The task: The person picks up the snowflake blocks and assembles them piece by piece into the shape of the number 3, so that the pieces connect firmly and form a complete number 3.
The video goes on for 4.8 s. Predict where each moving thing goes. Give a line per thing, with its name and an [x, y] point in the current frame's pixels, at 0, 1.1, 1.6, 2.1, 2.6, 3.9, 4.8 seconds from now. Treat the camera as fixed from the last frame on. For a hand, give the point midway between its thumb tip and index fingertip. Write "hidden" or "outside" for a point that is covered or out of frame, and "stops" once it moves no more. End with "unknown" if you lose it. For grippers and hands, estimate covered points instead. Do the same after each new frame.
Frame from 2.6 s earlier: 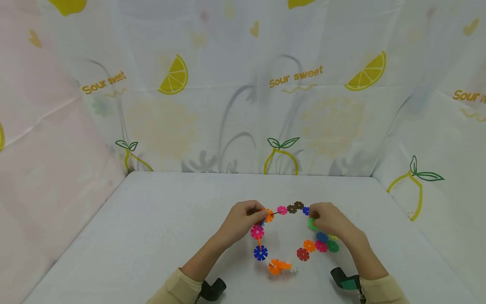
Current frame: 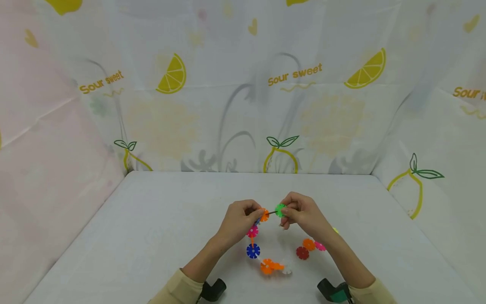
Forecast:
multicolored snowflake block chain: [253, 240] [250, 211] [249, 191] [241, 192] [238, 190] [247, 192] [250, 192]
light green snowflake block: [280, 210] [282, 202] [285, 196] [275, 202] [267, 208] [261, 226] [262, 227]
left hand: [260, 214] [255, 200] [258, 202] [258, 194] [253, 194] [259, 209] [261, 211]
right hand: [276, 211] [279, 204] [283, 201] [272, 206] [264, 212] [296, 214] [314, 233]

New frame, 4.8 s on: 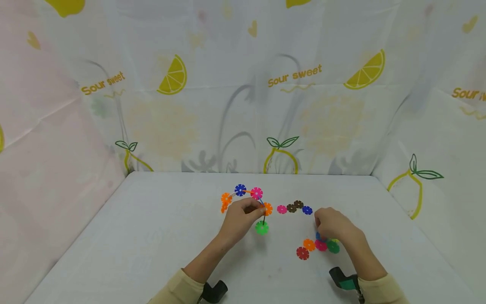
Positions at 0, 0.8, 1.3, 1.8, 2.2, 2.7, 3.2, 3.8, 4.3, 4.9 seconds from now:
light blue snowflake block: [319, 236] [317, 238] [306, 225] [295, 210] [289, 207] [284, 208] [282, 211] stops
right hand: [314, 233] [313, 236] [303, 226] [293, 212] [287, 209] [281, 210] [279, 213] [278, 215] stops

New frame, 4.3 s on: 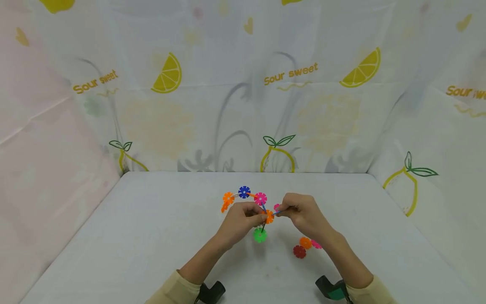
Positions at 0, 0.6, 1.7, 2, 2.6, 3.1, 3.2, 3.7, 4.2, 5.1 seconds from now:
orange snowflake block: [305, 243] [305, 243] [305, 243] [305, 243] [305, 243] [305, 243] [305, 243] [302, 241] [296, 230] [290, 204]
right hand: [275, 216] [274, 216] [275, 213] [273, 213] [277, 209] [297, 234] [299, 238] [299, 241] [293, 230] [285, 206]

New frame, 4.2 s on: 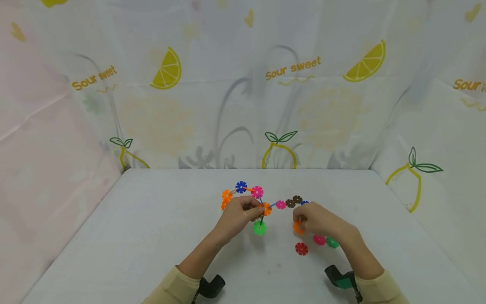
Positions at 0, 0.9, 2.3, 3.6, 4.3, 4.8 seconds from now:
orange snowflake block: [298, 227] [293, 202] [284, 201] stops
right hand: [295, 228] [287, 203] [279, 202] [277, 202] stops

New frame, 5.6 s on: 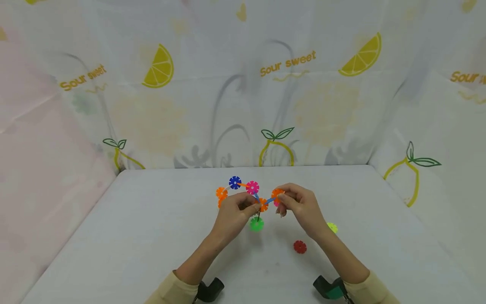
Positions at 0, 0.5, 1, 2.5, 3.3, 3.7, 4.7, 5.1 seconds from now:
multicolored snowflake block chain: [245, 186] [245, 196] [243, 214] [237, 228] [234, 226] stops
light green snowflake block: [257, 224] [269, 226] [269, 234] [263, 246] [264, 244] stops
light blue snowflake block: [270, 201] [272, 201] [268, 208] [258, 218] [255, 216] stops
orange snowflake block: [277, 195] [277, 193] [272, 200] [261, 208] [258, 205] stops
red snowflake block: [300, 247] [300, 247] [300, 247] [300, 247] [299, 247] [297, 248] [278, 216] [274, 203]
right hand: [272, 197] [277, 197] [272, 202] [273, 221] [292, 242] [294, 247] [278, 219] [271, 206]

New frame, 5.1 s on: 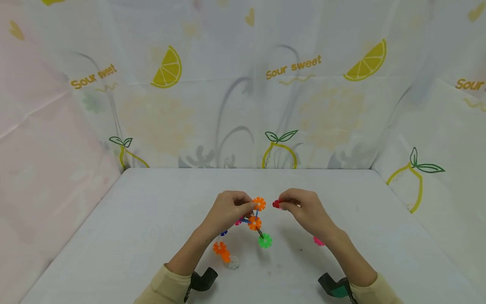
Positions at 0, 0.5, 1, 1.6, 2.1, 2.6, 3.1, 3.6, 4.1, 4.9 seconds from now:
light green snowflake block: [265, 241] [271, 245] [268, 248] [267, 248] [270, 246] [268, 239] [267, 232] [267, 226] [266, 228] [267, 234]
light blue snowflake block: [257, 214] [262, 217] [261, 218] [261, 219] [262, 217] [259, 213] [255, 206] [253, 203] [253, 205] [255, 208]
orange snowflake block: [259, 204] [263, 207] [263, 208] [265, 210] [266, 208] [261, 203] [256, 196] [254, 193] [254, 194] [256, 198]
red snowflake block: [277, 203] [274, 202] [274, 205] [274, 205] [274, 204] [270, 198] [264, 190] [261, 185] [261, 188] [264, 191]
pink snowflake block: [318, 241] [318, 241] [318, 241] [318, 241] [318, 241] [318, 241] [318, 241] [316, 241] [312, 240] [295, 219]
left hand: [252, 209] [257, 213] [257, 213] [257, 214] [260, 212] [255, 209] [250, 202] [247, 198] [247, 200] [250, 203]
right hand: [274, 206] [272, 205] [271, 206] [270, 207] [273, 205] [290, 208] [306, 230] [312, 238] [310, 237] [293, 218]

